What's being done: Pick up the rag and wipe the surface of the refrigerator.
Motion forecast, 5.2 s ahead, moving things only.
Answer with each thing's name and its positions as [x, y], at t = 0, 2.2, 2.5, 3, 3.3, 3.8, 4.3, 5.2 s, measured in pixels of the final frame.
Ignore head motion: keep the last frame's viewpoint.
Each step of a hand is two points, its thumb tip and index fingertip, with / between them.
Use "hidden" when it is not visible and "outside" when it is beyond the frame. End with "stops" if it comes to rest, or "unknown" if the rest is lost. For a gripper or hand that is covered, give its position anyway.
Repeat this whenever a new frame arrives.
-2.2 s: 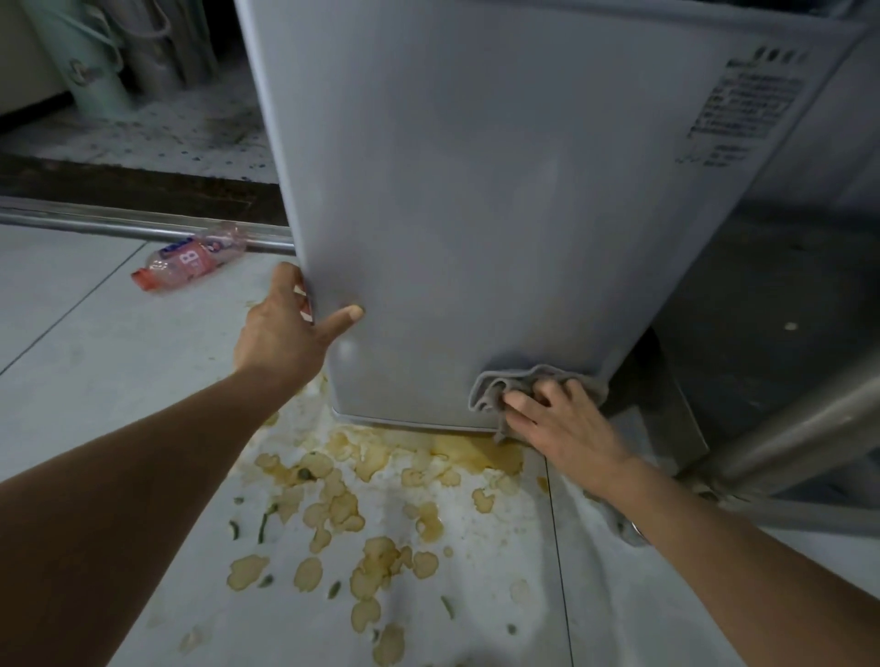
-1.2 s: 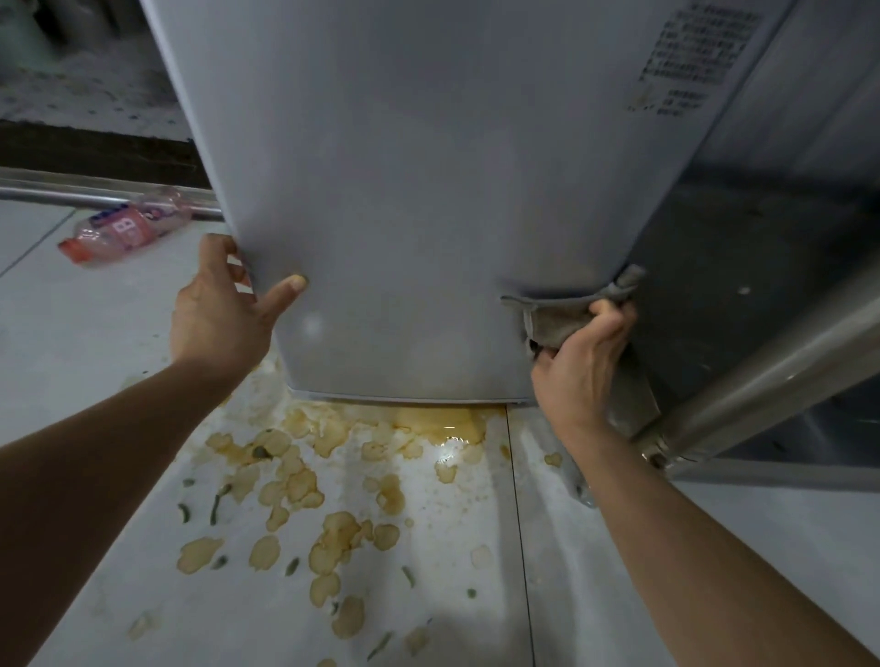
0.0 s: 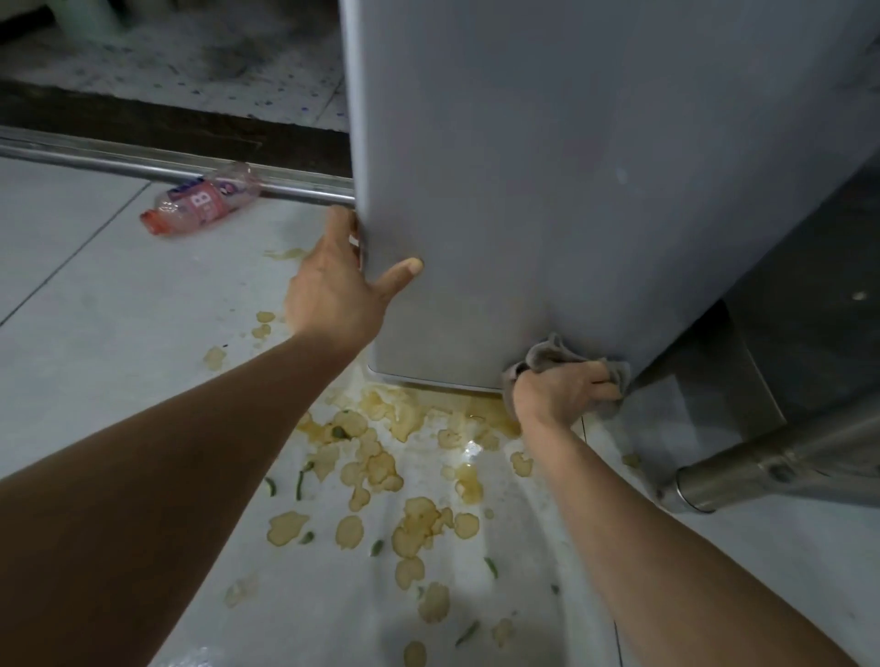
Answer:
gray-brown rag: [561, 366] [386, 367] [381, 360] [471, 385] [530, 390] [634, 397] [652, 360] outside
left hand: [419, 255]/[361, 229] [305, 298]/[313, 291] [345, 293]/[331, 250] [397, 267]/[365, 252] [397, 265]/[365, 249] [394, 268]/[361, 250] [392, 270]/[363, 255] outside
right hand: [528, 379]/[591, 369] [404, 360]/[403, 352] [374, 363]/[376, 351] [490, 382]/[484, 377] unknown

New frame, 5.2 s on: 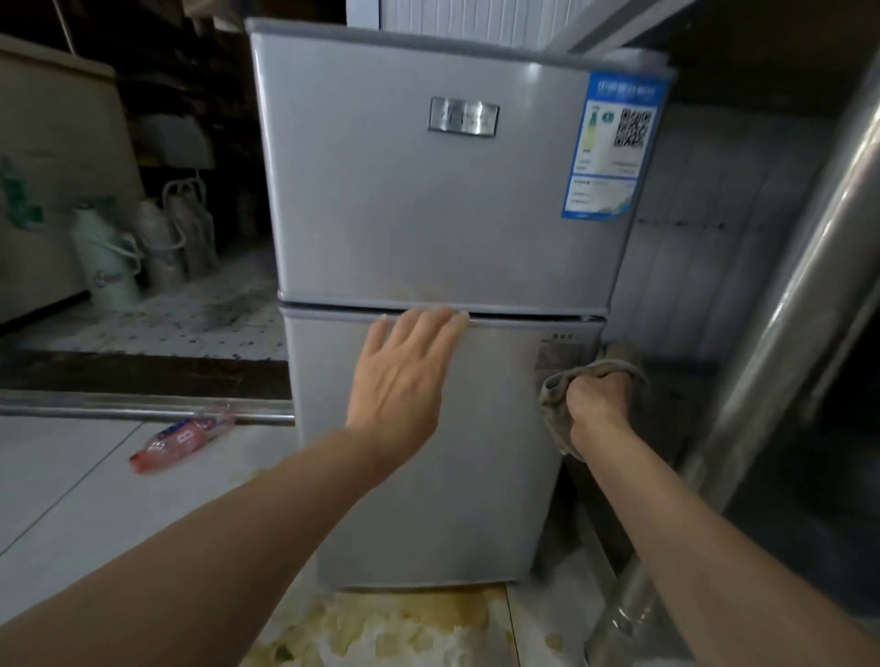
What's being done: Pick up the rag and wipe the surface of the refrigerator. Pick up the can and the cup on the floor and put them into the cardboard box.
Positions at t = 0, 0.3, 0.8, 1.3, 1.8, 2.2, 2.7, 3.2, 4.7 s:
gray-brown rag: [583, 381] [596, 346] [621, 284] [655, 184] [679, 135] [635, 103] outside [388, 36] [399, 35]
left hand: [432, 373]/[460, 306] [415, 379]/[455, 314] [460, 286]/[508, 215] [494, 153]/[525, 11] [493, 155]/[524, 11] [499, 119]/outside outside outside unknown
right hand: [589, 375]/[586, 357] [606, 337]/[598, 318] [608, 280]/[606, 262] [629, 178]/[627, 166] [634, 138]/[651, 107] [601, 94]/[623, 21] outside outside unknown

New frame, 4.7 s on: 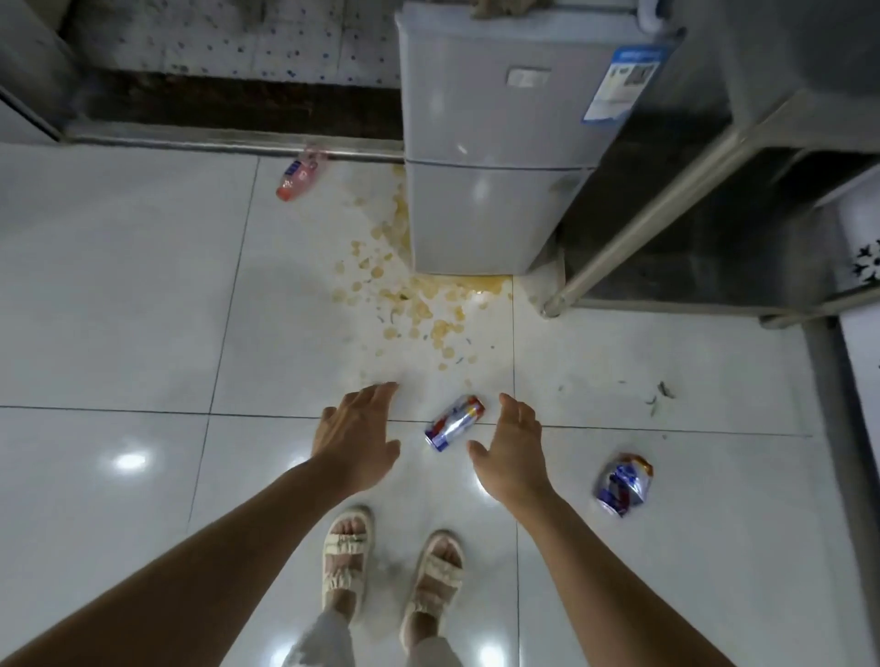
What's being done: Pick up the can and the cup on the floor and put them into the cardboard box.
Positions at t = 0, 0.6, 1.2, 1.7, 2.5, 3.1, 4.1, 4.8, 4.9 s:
white cup-like can with green band: hidden [370, 403] [370, 403] [370, 407] [396, 375] [573, 461] hidden hidden hidden
tall silver, red and blue beer can: [454, 422] [454, 422] [454, 422] [418, 414] [495, 390] [781, 567] hidden hidden hidden
left hand: [400, 433]/[393, 374] [385, 435]/[381, 404] [371, 422]/[361, 392] [373, 419]/[357, 402] [406, 403]/[378, 363] [552, 487]/[504, 362] unknown
right hand: [470, 436]/[501, 393] [437, 436]/[467, 419] [433, 424]/[469, 416] [403, 425]/[434, 404] [477, 428]/[527, 374] [727, 664]/outside unknown

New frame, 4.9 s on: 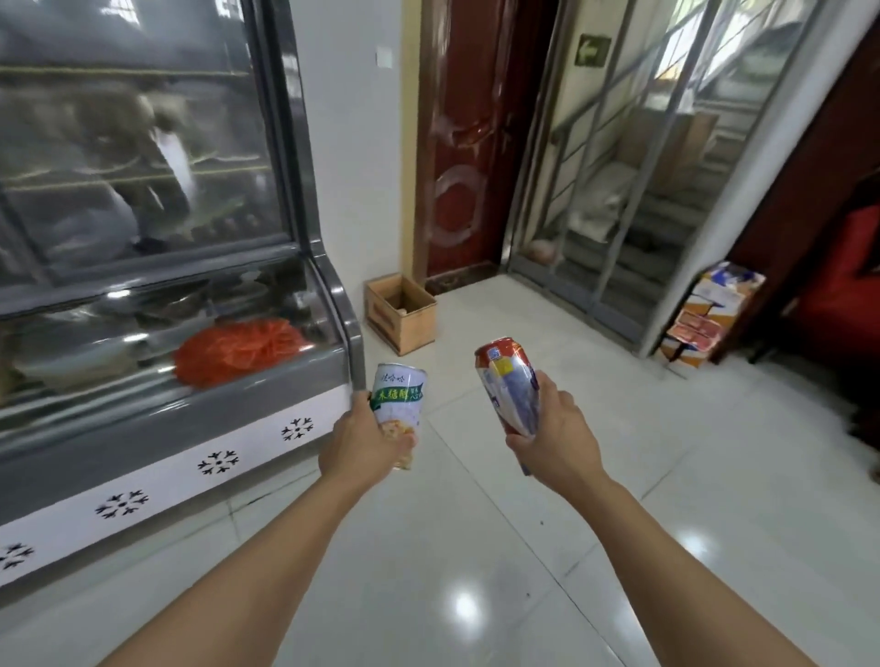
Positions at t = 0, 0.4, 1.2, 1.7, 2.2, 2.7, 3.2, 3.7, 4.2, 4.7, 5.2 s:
white cup-like can with green band: [396, 411] [477, 314] [520, 207] [527, 181] [516, 171] [478, 167] [454, 173] [441, 197] [420, 230] [408, 292] [407, 316]
tall silver, red and blue beer can: [510, 395] [563, 311] [575, 206] [566, 180] [541, 167] [496, 159] [455, 165] [429, 190] [408, 227] [399, 289] [398, 310]
left hand: [411, 431]/[377, 404] [489, 325]/[460, 303] [530, 213]/[511, 203] [535, 186]/[518, 179] [525, 174]/[509, 170] [485, 169]/[471, 169] [460, 176]/[446, 178] [444, 198]/[437, 207] [422, 229]/[419, 239] [409, 291]/[408, 302] [408, 314]/[408, 326]
right hand: [506, 430]/[536, 369] [560, 334]/[585, 296] [573, 219]/[587, 196] [564, 190]/[575, 172] [543, 177]/[545, 159] [503, 167]/[497, 153] [462, 170]/[450, 159] [437, 192]/[422, 186] [416, 229]/[399, 225] [407, 289]/[393, 288] [406, 310]/[392, 309]

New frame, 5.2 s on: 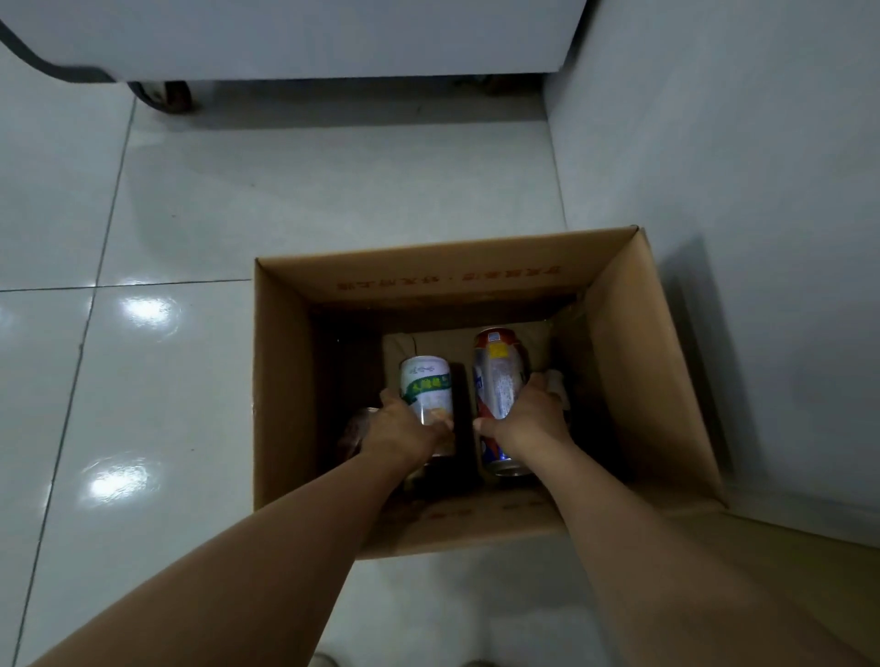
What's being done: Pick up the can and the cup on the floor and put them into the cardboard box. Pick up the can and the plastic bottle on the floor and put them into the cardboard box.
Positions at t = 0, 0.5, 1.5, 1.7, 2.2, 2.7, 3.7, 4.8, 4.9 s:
white cup-like can with green band: [428, 402] [443, 425] [443, 425] [443, 425] hidden hidden hidden hidden hidden
tall silver, red and blue beer can: [500, 395] [514, 407] [514, 407] [514, 407] hidden hidden hidden hidden hidden
left hand: [447, 418]/[393, 393] [415, 427]/[358, 384] unknown
right hand: [474, 421]/[525, 379] [482, 446]/[544, 353] unknown

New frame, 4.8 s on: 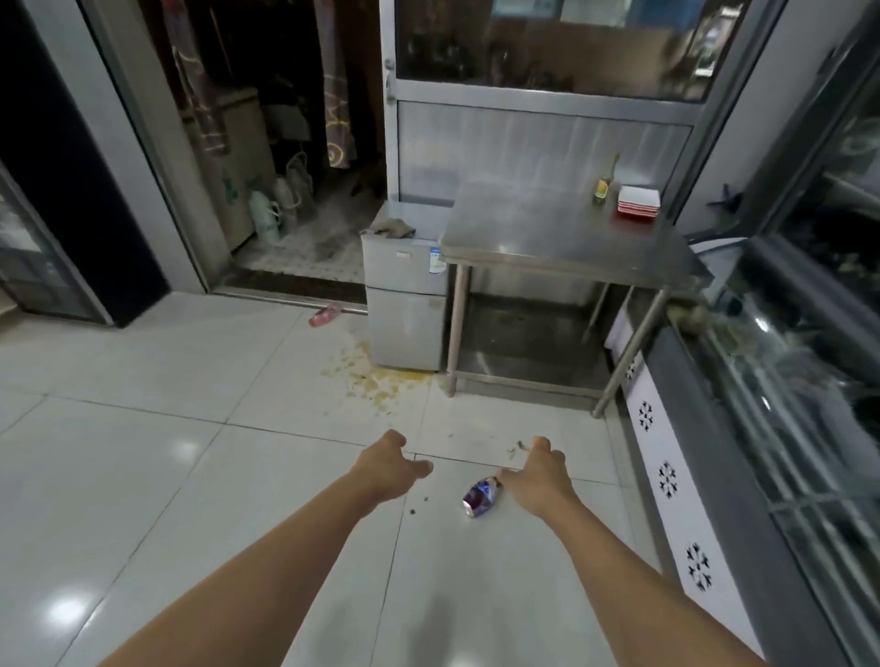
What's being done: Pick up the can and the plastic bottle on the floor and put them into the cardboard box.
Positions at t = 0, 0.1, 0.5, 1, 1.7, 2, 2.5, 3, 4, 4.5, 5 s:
crushed blue, silver and red beer can: [481, 496] [481, 496] [481, 496] [481, 496] [481, 496] [482, 495] [457, 452] [396, 347] [302, 224] [296, 205] [305, 217]
left hand: [431, 457]/[401, 438] [434, 427]/[409, 411] [469, 375]/[452, 369] [479, 389]/[470, 385] [455, 464]/[450, 458] [447, 472]/[441, 467] [427, 433]/[421, 429] [357, 348]/[347, 348] [260, 223]/[251, 227] [255, 198]/[251, 201] [275, 207]/[275, 210]
right hand: [499, 468]/[530, 443] [498, 443]/[531, 422] [506, 389]/[534, 383] [499, 408]/[521, 411] [475, 481]/[499, 488] [481, 493]/[497, 501] [464, 449]/[466, 454] [404, 341]/[406, 342] [306, 216]/[313, 218] [299, 199]/[304, 202] [307, 213]/[311, 217]

